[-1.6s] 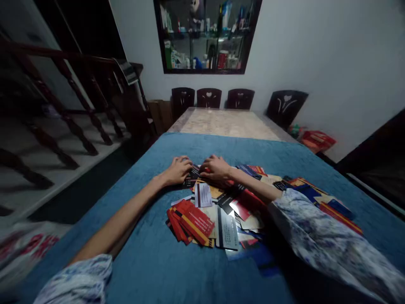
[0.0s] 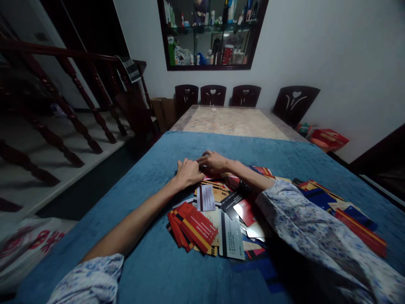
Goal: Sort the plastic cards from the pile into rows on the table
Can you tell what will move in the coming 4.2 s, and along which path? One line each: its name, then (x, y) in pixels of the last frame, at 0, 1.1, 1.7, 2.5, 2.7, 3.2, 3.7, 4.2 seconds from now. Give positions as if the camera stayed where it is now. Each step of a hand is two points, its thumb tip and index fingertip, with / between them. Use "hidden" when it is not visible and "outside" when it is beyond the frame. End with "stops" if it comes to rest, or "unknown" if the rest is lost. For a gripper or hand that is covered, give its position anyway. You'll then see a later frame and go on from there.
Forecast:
black card with white text: (200, 165) (195, 167) (194, 162) (193, 155) (191, 151) (188, 147) stops
left hand: (200, 173)/(196, 174) (188, 166)/(189, 174) (185, 167)/(192, 157) (186, 162)/(190, 152) (185, 158)/(190, 149) (181, 152)/(186, 146) stops
right hand: (207, 170)/(196, 169) (202, 164)/(199, 164) (205, 164)/(198, 157) (199, 162)/(198, 152) (197, 159)/(197, 149) (192, 152)/(194, 147) stops

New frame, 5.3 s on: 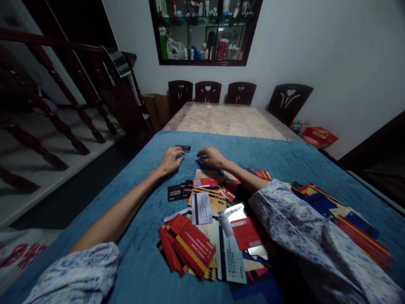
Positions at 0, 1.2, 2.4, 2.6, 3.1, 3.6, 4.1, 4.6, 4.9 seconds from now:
black card with gold lettering: (206, 174) (205, 172) (204, 171) (204, 161) (208, 157) (203, 163) stops
left hand: (182, 158)/(186, 156) (199, 174)/(203, 175) (195, 168)/(199, 168) (193, 166)/(198, 164) (194, 164)/(198, 163) (198, 166)/(201, 159) (194, 167)/(198, 159) stops
right hand: (201, 159)/(196, 158) (212, 172)/(210, 169) (215, 169)/(207, 168) (212, 162)/(209, 162) (211, 156)/(208, 152) (207, 160)/(204, 160) (211, 169)/(205, 160) (210, 174)/(204, 160) (208, 171)/(206, 160)

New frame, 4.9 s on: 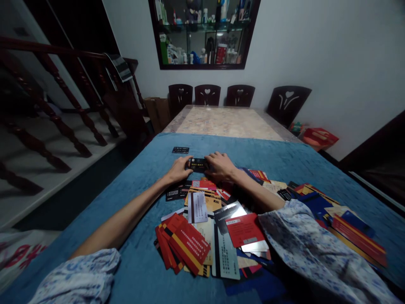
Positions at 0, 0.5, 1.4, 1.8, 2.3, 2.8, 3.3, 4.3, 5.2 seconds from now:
black card with gold lettering: (198, 165) (197, 156) (198, 151) stops
left hand: (191, 170)/(195, 158) (189, 162)/(193, 152) (191, 155)/(194, 150) (191, 155)/(195, 150) (191, 155)/(196, 152) (191, 155)/(197, 153) (195, 161)/(199, 159) (199, 182)/(199, 182) (197, 181)/(199, 178)
right hand: (206, 172)/(204, 161) (203, 162)/(203, 153) (203, 156)/(203, 152) (203, 155)/(204, 151) (203, 155)/(203, 152) (206, 157)/(203, 151) (207, 162)/(204, 157) (208, 186)/(208, 182) (206, 175)/(205, 174)

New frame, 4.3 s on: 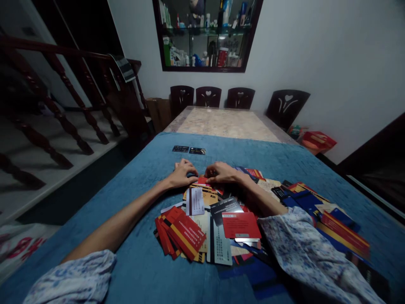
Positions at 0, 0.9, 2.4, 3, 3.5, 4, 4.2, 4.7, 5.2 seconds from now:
red card with gold lettering: (202, 180) (199, 176) (199, 167) (197, 166) (195, 167) (195, 165) (194, 163) (195, 159) (195, 158)
left hand: (198, 179)/(198, 179) (195, 178)/(197, 175) (190, 167)/(193, 168) (189, 169)/(193, 167) (187, 168)/(191, 160) (188, 170)/(191, 158) (188, 168)/(191, 158) (188, 163)/(191, 157) (189, 163)/(192, 158)
right hand: (206, 182)/(206, 179) (205, 173)/(203, 172) (206, 172)/(204, 171) (203, 170)/(203, 170) (205, 171)/(201, 160) (202, 172)/(201, 161) (201, 170)/(201, 162) (200, 165)/(202, 160) (201, 164)/(201, 161)

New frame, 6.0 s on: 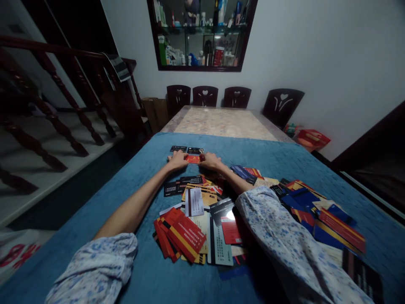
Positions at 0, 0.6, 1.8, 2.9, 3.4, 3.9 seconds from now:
pale lavender card with magnetic stripe: (194, 202) (194, 202) (193, 201) (187, 188) (184, 187) (181, 186)
left hand: (187, 163)/(189, 160) (185, 165)/(189, 157) (188, 196)/(188, 177) (181, 193)/(187, 185) (176, 193)/(182, 186) (171, 191)/(174, 189)
right hand: (199, 164)/(200, 162) (199, 164)/(200, 155) (194, 191)/(188, 190) (188, 196)/(186, 186) (188, 197)/(185, 185) (187, 193)/(186, 189)

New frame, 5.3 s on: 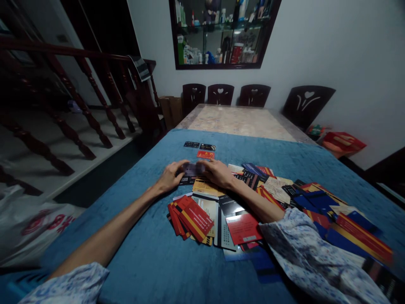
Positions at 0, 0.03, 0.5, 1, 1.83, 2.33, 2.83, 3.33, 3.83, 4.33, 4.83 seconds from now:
pale lavender card with magnetic stripe: (192, 170) (192, 170) (192, 166) (190, 162) (187, 151) (188, 150) (188, 150) (188, 150) (189, 150) stops
left hand: (182, 173)/(189, 163) (182, 173)/(189, 163) (184, 172)/(188, 159) (182, 168)/(187, 156) (180, 157)/(184, 149) (182, 156)/(185, 151) (181, 156)/(185, 150) (182, 155)/(185, 148) (181, 154)/(184, 147) (195, 153)/(199, 150) (221, 162)/(227, 159)
right hand: (204, 172)/(197, 163) (205, 172)/(197, 163) (201, 174)/(197, 159) (198, 170)/(197, 159) (193, 158)/(194, 152) (193, 155)/(195, 154) (193, 155)/(196, 155) (193, 155)/(196, 155) (198, 154)/(198, 154) (215, 153)/(213, 152) (243, 158)/(242, 159)

